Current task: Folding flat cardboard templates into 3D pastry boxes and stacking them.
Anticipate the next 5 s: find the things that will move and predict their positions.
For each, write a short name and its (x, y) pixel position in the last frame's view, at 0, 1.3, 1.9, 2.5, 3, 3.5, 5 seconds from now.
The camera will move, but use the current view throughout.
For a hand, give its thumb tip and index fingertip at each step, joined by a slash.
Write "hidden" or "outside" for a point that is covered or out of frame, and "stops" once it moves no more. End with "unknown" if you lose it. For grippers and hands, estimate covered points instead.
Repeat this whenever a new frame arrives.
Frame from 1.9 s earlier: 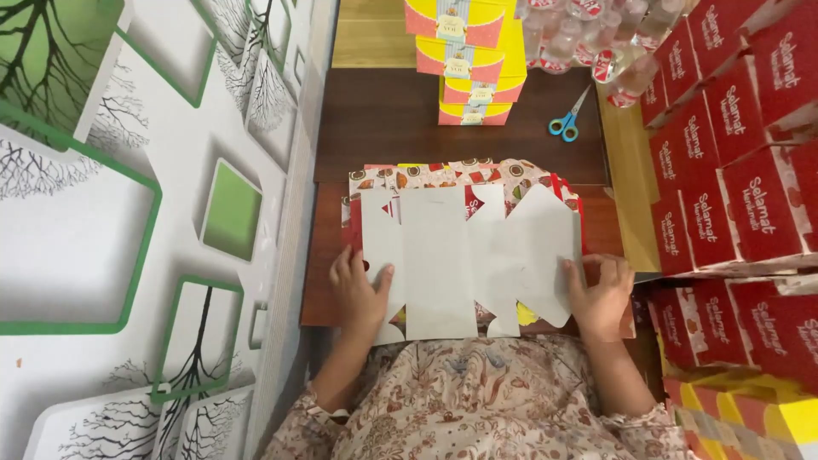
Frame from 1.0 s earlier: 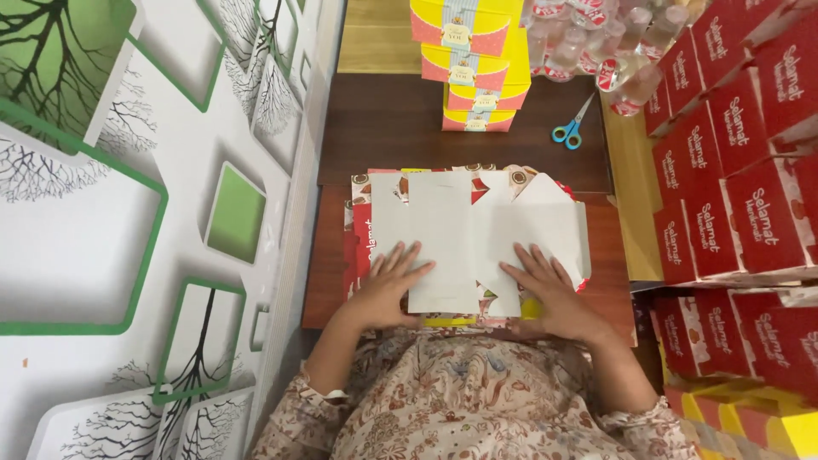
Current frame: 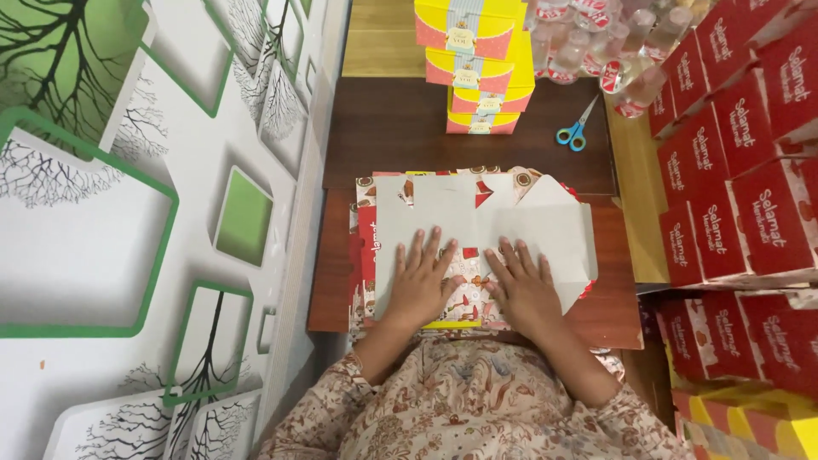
left hand: (463, 275)/(455, 243) (431, 282)/(408, 224) (447, 256)/(432, 230) (461, 259)/(446, 235) (464, 271)/(455, 241) (455, 281)/(456, 244) (451, 277)/(455, 265)
right hand: (486, 285)/(487, 253) (515, 274)/(525, 250) (525, 270)/(542, 249) (519, 263)/(515, 260) (499, 266)/(493, 262) (477, 273)/(469, 272) (476, 269)/(473, 266)

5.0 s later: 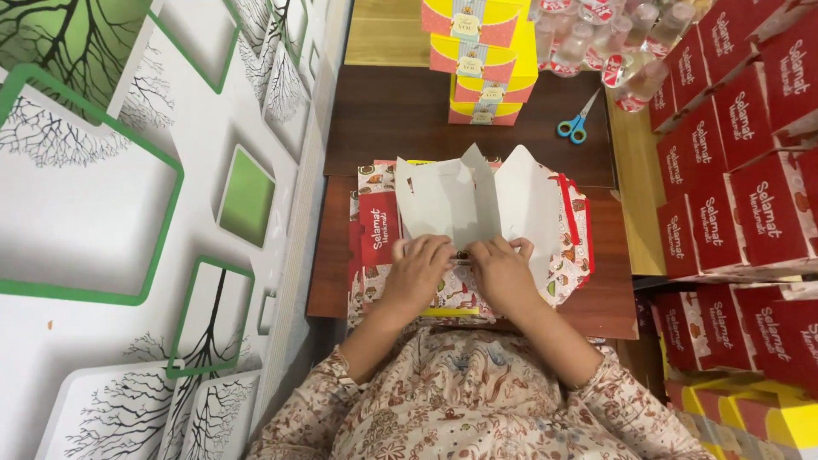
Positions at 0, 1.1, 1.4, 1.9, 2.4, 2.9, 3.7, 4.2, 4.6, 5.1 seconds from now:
red patterned cardboard pastry box: (473, 217) (474, 227) (442, 240) (443, 235) (448, 228) (446, 219) (447, 216) (440, 221) (457, 209) (456, 208)
left hand: (451, 265)/(456, 254) (434, 215)/(419, 180) (480, 284)/(481, 240) (475, 278)/(486, 273) (474, 302)/(478, 268) (459, 249)/(457, 248) (468, 257)/(483, 250) (466, 265)/(481, 252) (439, 262)/(453, 249) (443, 253)/(458, 243)
right hand: (476, 259)/(473, 256) (486, 277)/(496, 247) (533, 265)/(514, 254) (542, 270)/(526, 262) (524, 272)/(521, 268) (539, 263)/(531, 260) (501, 257)/(495, 259) (488, 258)/(491, 264) (495, 259)/(498, 249) (498, 253)/(502, 257)

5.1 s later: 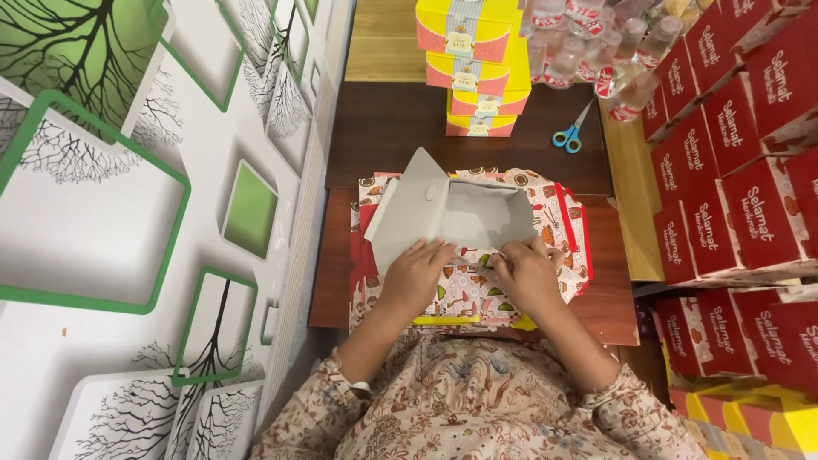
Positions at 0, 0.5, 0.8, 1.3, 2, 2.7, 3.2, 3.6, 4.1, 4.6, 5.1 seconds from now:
red patterned cardboard pastry box: (454, 217) (454, 218) (455, 216) (464, 227) (480, 236) (483, 226) (486, 256) (487, 256) (483, 258) (481, 255) (483, 245)
left hand: (441, 261)/(456, 251) (470, 266)/(475, 264) (473, 274)/(495, 245) (427, 278)/(442, 276) (444, 261)/(432, 242) (431, 186)/(424, 172) (431, 262)/(442, 230) (430, 268)/(443, 233) (439, 285)/(446, 240) (441, 289)/(444, 235) (456, 281)/(451, 246)
right hand: (497, 260)/(500, 264) (487, 265)/(491, 268) (489, 274)/(493, 250) (540, 252)/(545, 231) (511, 268)/(526, 233) (556, 196)/(559, 181) (538, 270)/(539, 240) (537, 277)/(527, 241) (529, 289)/(520, 242) (515, 294)/(519, 239) (501, 287)/(518, 252)

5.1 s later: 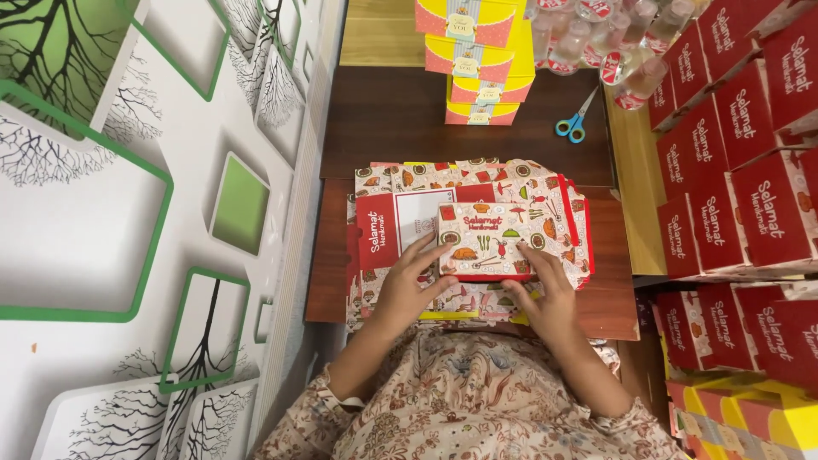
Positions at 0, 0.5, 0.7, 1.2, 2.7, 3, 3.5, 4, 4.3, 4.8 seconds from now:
red patterned cardboard pastry box: (484, 240) (485, 235) (484, 236) (483, 237) (482, 234) (482, 234) (484, 233) (423, 188) (387, 120) (412, 93)
left hand: (457, 278)/(452, 242) (440, 272)/(452, 263) (440, 271)/(448, 264) (444, 276)/(451, 269) (445, 273)/(450, 270) (446, 271)/(451, 268) (461, 281)/(435, 246) (402, 211)/(369, 206) (370, 127)/(339, 128) (390, 110)/(357, 98)
right hand: (502, 283)/(520, 247) (520, 274)/(522, 271) (521, 275)/(519, 273) (516, 281)/(518, 274) (528, 274)/(524, 276) (523, 272)/(522, 277) (505, 283)/(515, 255) (504, 281)/(513, 251) (502, 275)/(503, 257) (507, 276)/(500, 261)

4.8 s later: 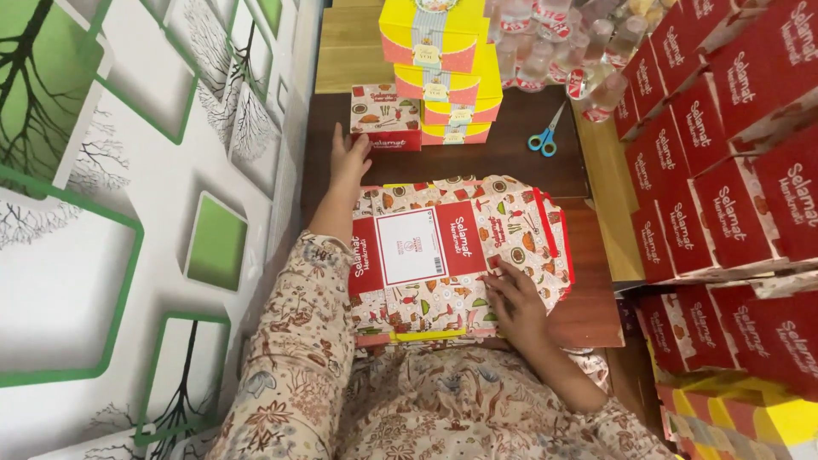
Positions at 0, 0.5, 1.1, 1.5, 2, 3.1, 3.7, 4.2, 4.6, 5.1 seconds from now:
flat patterned cardboard box template: (450, 249) (445, 251) (451, 251) (470, 262) (457, 262) (446, 255) (448, 254) (473, 261) (472, 260) (497, 249)
left hand: (366, 135)/(334, 125) (358, 255)/(332, 232) (383, 275)/(375, 245) (381, 272)/(372, 275) (415, 259)/(403, 225) (441, 264)/(412, 232) (418, 218)/(392, 194) (443, 290)/(402, 231) (407, 275)/(377, 231) (489, 280)/(502, 253)
right hand: (490, 291)/(482, 277) (529, 261)/(550, 235) (531, 256)/(548, 243) (588, 239)/(572, 242) (529, 272)/(512, 244) (449, 271)/(452, 242) (438, 294)/(454, 250) (563, 272)/(592, 243) (504, 288)/(498, 270) (494, 315)/(498, 277)

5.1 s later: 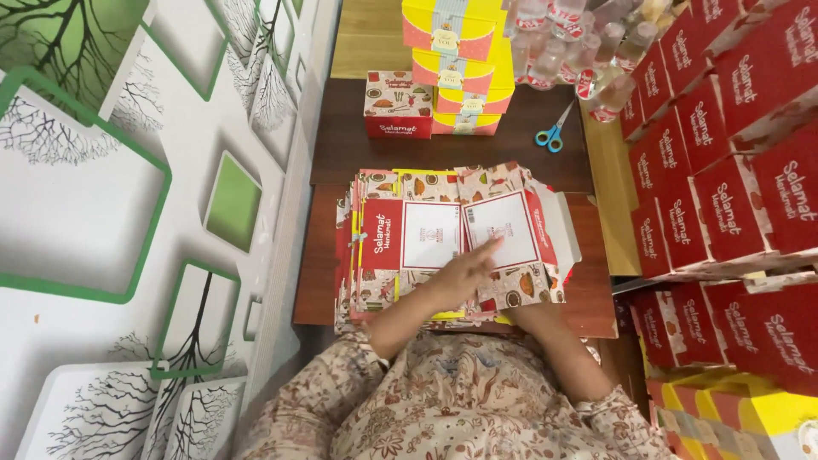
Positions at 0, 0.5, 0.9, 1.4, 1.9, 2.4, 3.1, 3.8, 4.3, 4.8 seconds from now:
flat patterned cardboard box template: (501, 236) (506, 237) (477, 244) (469, 244) (465, 229) (466, 226) (466, 230) (467, 228) (474, 220) (474, 216)
left hand: (494, 258)/(506, 237) (497, 237)/(475, 207) (385, 191)/(382, 175) (437, 333)/(446, 270) (415, 264)/(421, 217) (442, 266)/(459, 248) (472, 321)/(490, 293) (397, 264)/(394, 237) (438, 258)/(431, 241) (442, 258)/(435, 241)
right hand: (493, 302)/(499, 267) (495, 297)/(502, 265) (487, 294)/(468, 272) (508, 308)/(489, 261) (497, 267)/(511, 225) (485, 268)/(482, 245) (481, 271)/(482, 246) (481, 272)/(484, 246) (516, 259)/(515, 260) (495, 258)/(487, 256)

